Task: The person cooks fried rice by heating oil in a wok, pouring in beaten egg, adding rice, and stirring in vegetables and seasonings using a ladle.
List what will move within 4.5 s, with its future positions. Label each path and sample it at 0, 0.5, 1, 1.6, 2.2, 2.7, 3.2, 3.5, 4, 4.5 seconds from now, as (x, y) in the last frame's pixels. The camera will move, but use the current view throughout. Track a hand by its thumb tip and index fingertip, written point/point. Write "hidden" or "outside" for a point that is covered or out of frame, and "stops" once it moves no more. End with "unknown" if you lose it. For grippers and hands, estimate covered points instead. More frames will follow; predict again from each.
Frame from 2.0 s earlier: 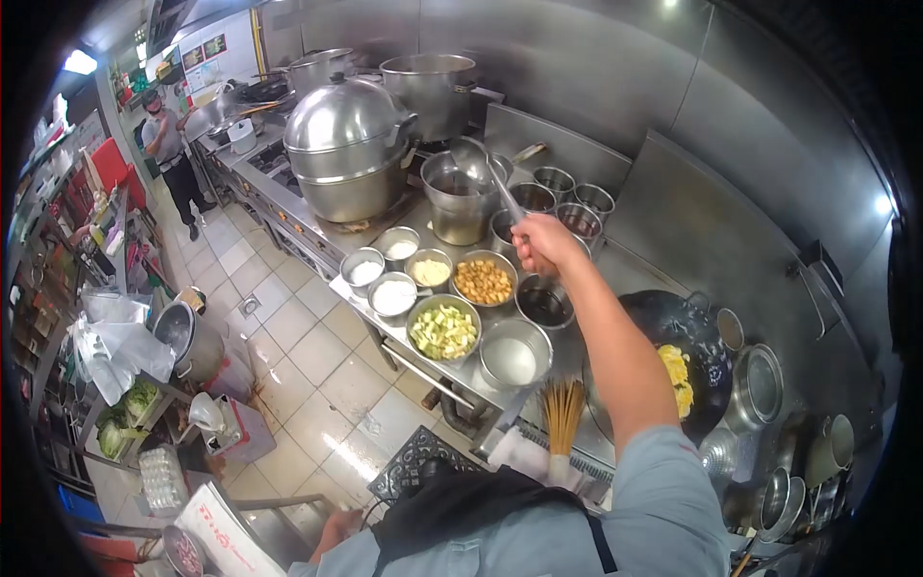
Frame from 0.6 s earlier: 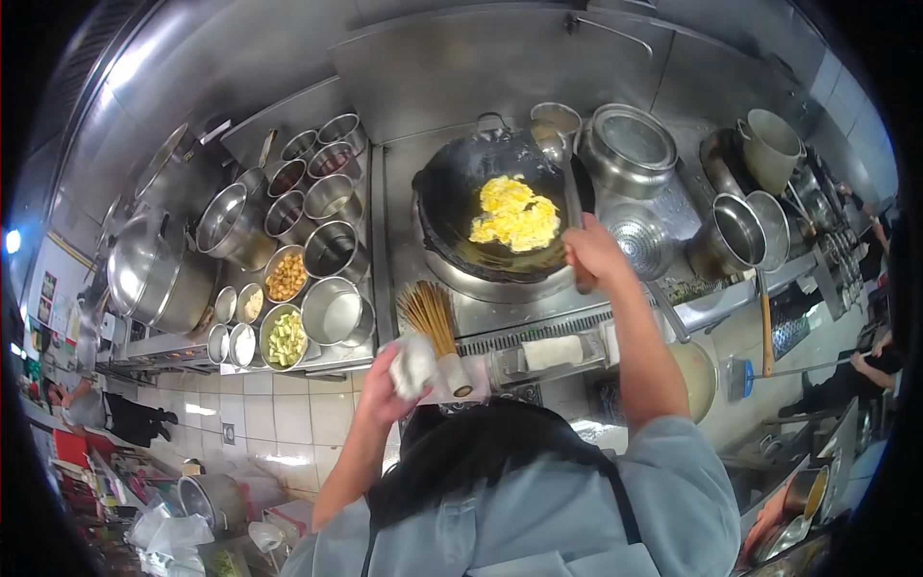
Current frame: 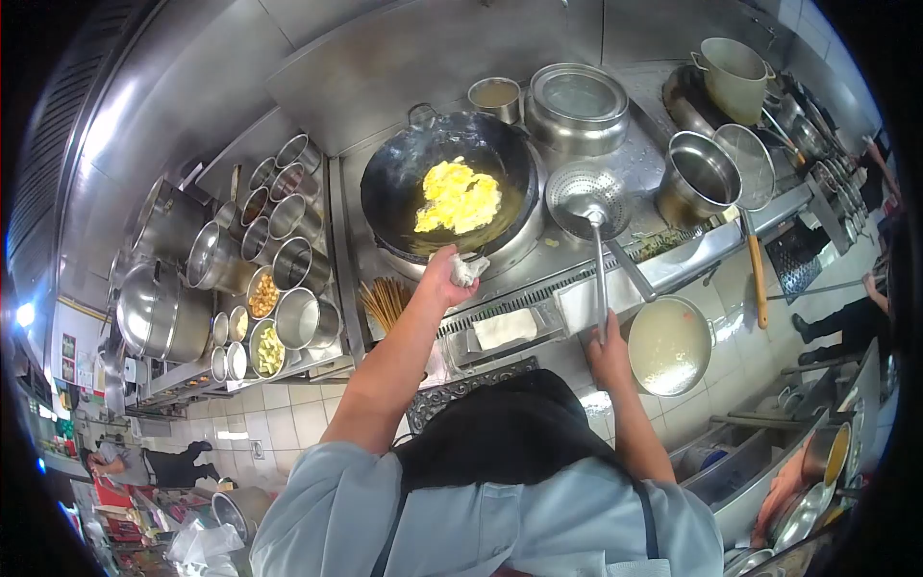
long steel ladle with wooden grip: (600, 271) (598, 298) stops
black wok: (448, 183) (464, 222) (470, 252) stops
small crumpled white cloth: (467, 270) (476, 323) (490, 365) hidden hidden hidden hidden hidden (399, 390) (383, 415)
steel rice bowl: hidden outside outside outside (459, 310) (526, 257) outside outside stops
left hand: (455, 248)/(466, 252) (470, 306)/(482, 306) (492, 347)/(506, 355) (439, 429)/(436, 411) (367, 445)/(361, 436) (368, 431)/(366, 429) (414, 358)/(420, 370) (428, 352)/(435, 367) (404, 368)/(413, 388) (373, 388)/(400, 405)
right hand: (594, 343)/(612, 314) (625, 414)/(634, 408) outside outside (510, 312)/(515, 303) (573, 272)/(580, 268) (626, 560)/(625, 560) outside outside (536, 437)/(543, 420)

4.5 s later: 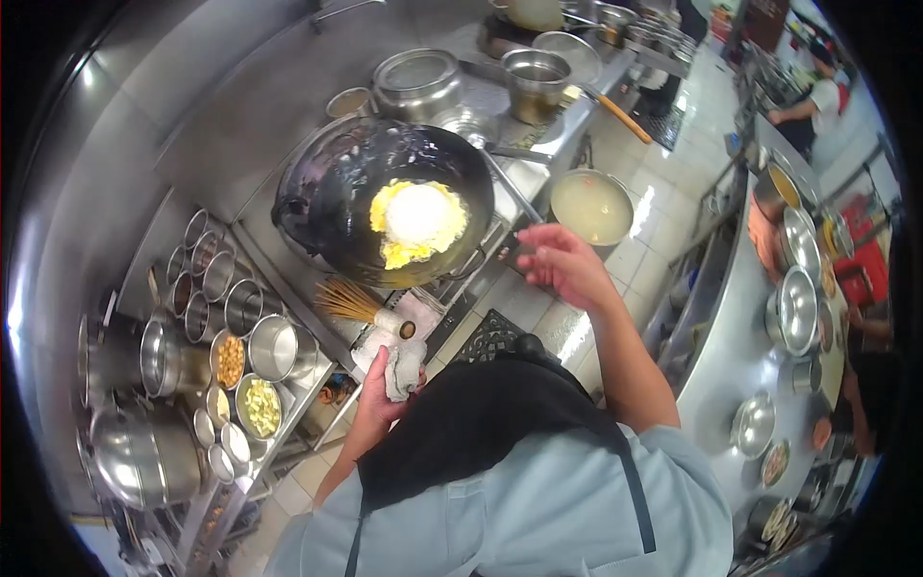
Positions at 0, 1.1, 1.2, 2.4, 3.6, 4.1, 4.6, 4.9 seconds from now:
long steel ladle with wooden grip: (508, 185) (261, 272) (252, 293) (357, 208) (397, 229) (392, 236) (368, 262) (364, 265)
small crumpled white cloth: (404, 369) (421, 474) (418, 480) (425, 490) (395, 518) (406, 553) (337, 559) (325, 555)
left hand: (379, 346)/(413, 350) (430, 463)/(418, 477) (420, 469)/(413, 485) (431, 480)/(414, 484) (395, 509)/(386, 519) (420, 556)/(410, 549) (331, 554)/(331, 554) (323, 548)/(319, 550)
right hand: (541, 246)/(536, 235) (353, 292)/(345, 289) (330, 312)/(327, 309) (477, 238)/(458, 241) (487, 270)/(459, 210) (422, 252)/(431, 235) (370, 287)/(385, 269) (360, 292)/(378, 273)

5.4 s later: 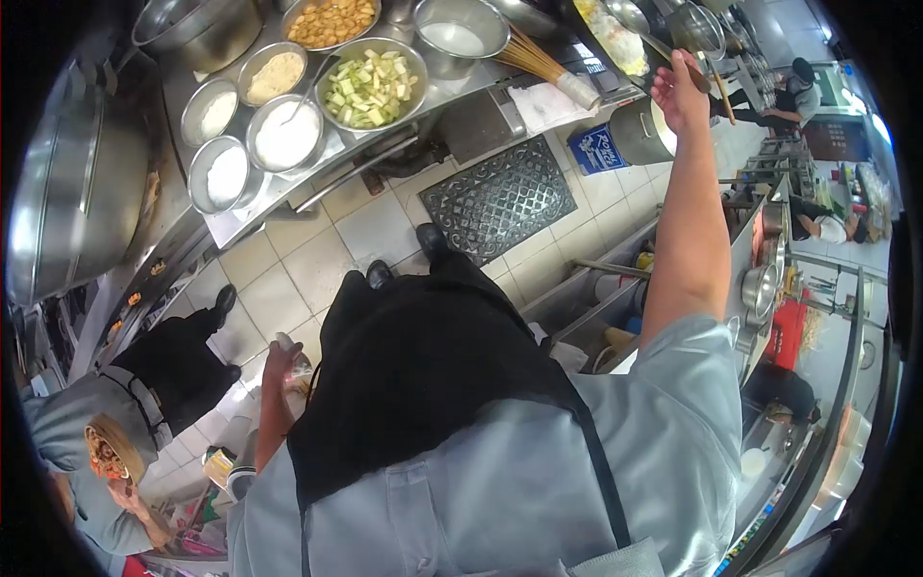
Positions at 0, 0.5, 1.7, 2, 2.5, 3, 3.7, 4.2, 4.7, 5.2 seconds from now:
long steel ladle with wooden grip: (656, 43) (698, 58) outside outside outside outside outside outside (729, 5) (735, 8)
black wok: (620, 32) (620, 32) outside outside outside outside outside outside outside outside
small crumpled white cloth: (294, 362) (411, 218) (629, 40) (610, 28) (607, 31) (611, 25) (609, 25) (604, 24) (649, 48) (642, 32)
left hand: (300, 345)/(286, 345) (406, 190)/(411, 192) (630, 24)/(631, 27) (606, 10)/(608, 13) (597, 5)/(595, 15) (601, 5)/(604, 11) (604, 10)/(601, 11) (599, 8)/(597, 9) (644, 28)/(643, 25) (640, 15)/(634, 14)
right hand: (673, 55)/(677, 53) (715, 86)/(711, 77) (775, 6)/(760, 5) unknown

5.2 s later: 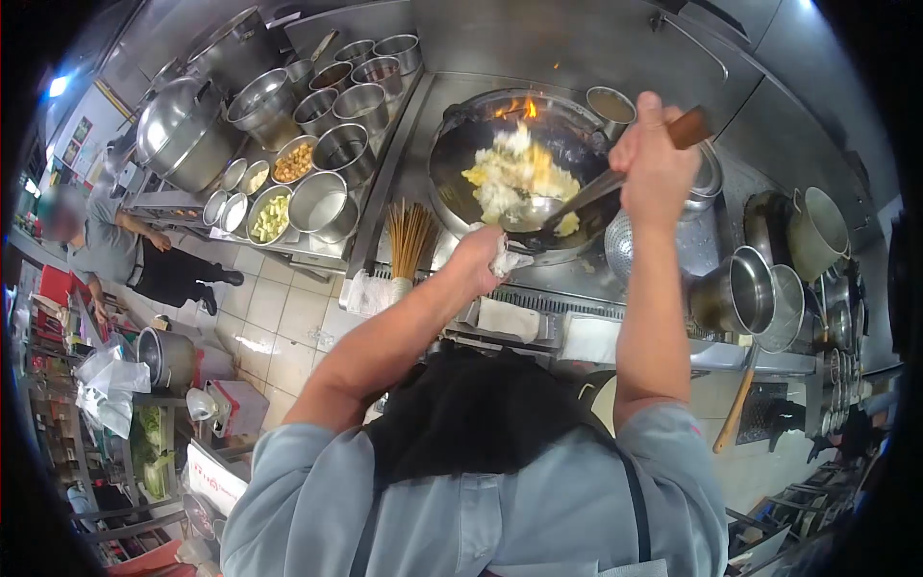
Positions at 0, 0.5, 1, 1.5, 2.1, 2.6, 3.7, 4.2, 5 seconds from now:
long steel ladle with wooden grip: (586, 195) (629, 142) (555, 215) (542, 300) (466, 315) (515, 280) (519, 256) (510, 230) (499, 245)
black wok: (525, 179) (524, 166) (501, 175) (502, 249) (515, 247) (509, 247) (498, 255) stops
small crumpled white cloth: (505, 257) (509, 244) (508, 250) (476, 334) (485, 319) (487, 319) (472, 329) (473, 330) (473, 349)
left hand: (504, 230)/(510, 230) (508, 224)/(514, 224) (505, 235)/(512, 234) (483, 325)/(491, 310) (486, 321)/(482, 310) (487, 313)/(496, 303) (476, 324)/(480, 312) (475, 327)/(478, 316) (474, 330)/(484, 332)
right hand: (652, 95)/(650, 132) (755, 104)/(738, 130) (629, 152)/(627, 186) (665, 226)/(646, 265) (522, 246)/(522, 283) (584, 207)/(578, 226) (590, 145)/(581, 180) (591, 149)/(584, 190) (557, 153)/(561, 190)

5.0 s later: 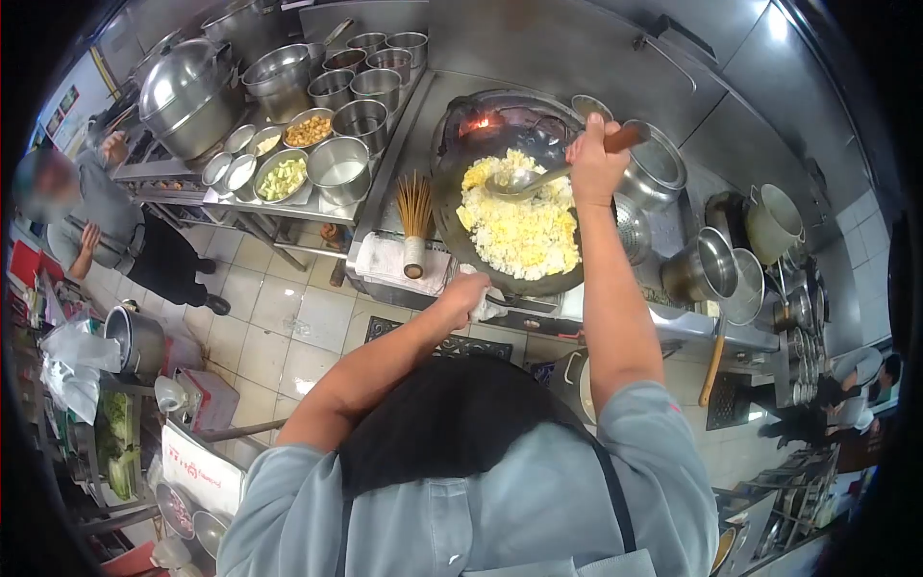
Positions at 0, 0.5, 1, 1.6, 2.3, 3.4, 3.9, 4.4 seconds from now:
long steel ladle with wooden grip: (545, 177) (563, 170) (536, 176) (560, 166) (544, 243) (591, 199) (601, 190) (584, 164)
right hand: (593, 113)/(594, 139) (593, 84)/(591, 108) (575, 113)/(571, 140) (604, 94)/(597, 116) (567, 153)/(571, 180) (636, 139)/(628, 156) (644, 100)/(637, 120) (624, 116)/(619, 129)

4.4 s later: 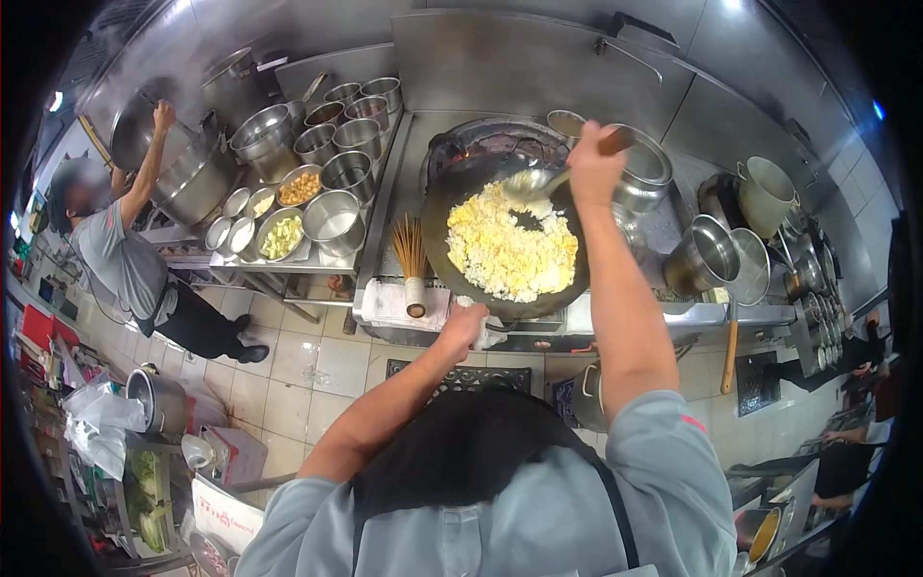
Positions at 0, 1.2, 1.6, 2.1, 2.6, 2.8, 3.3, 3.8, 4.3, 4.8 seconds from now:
long steel ladle with wooden grip: (557, 180) (503, 219) (509, 228) (571, 237) (558, 193) (556, 205) (535, 182) (544, 188) (554, 198) (527, 210)
black wok: (509, 234) (491, 238) (499, 233) (507, 233) (506, 230) (497, 221) (491, 173) (520, 169) (513, 168) (498, 170)
small crumpled white cloth: (487, 330) (479, 319) (484, 322) (488, 326) (487, 329) (489, 313) (499, 240) (506, 244) (510, 242) (509, 237)
left hand: (487, 308)/(493, 305) (477, 301)/(480, 287) (481, 301)/(485, 294) (490, 309)/(491, 299) (491, 311)/(498, 309) (488, 290)/(495, 282) (497, 215)/(495, 206) (490, 220)/(489, 228) (507, 222)/(512, 226) (503, 221)/(505, 223)
right hand: (585, 125)/(583, 139) (511, 153)/(519, 177) (543, 162)/(550, 188) (614, 170)/(619, 192) (621, 125)/(624, 148) (607, 146)/(608, 163) (576, 180)/(572, 174) (559, 224)/(554, 234) (594, 251)/(595, 230) (580, 265)/(572, 238)

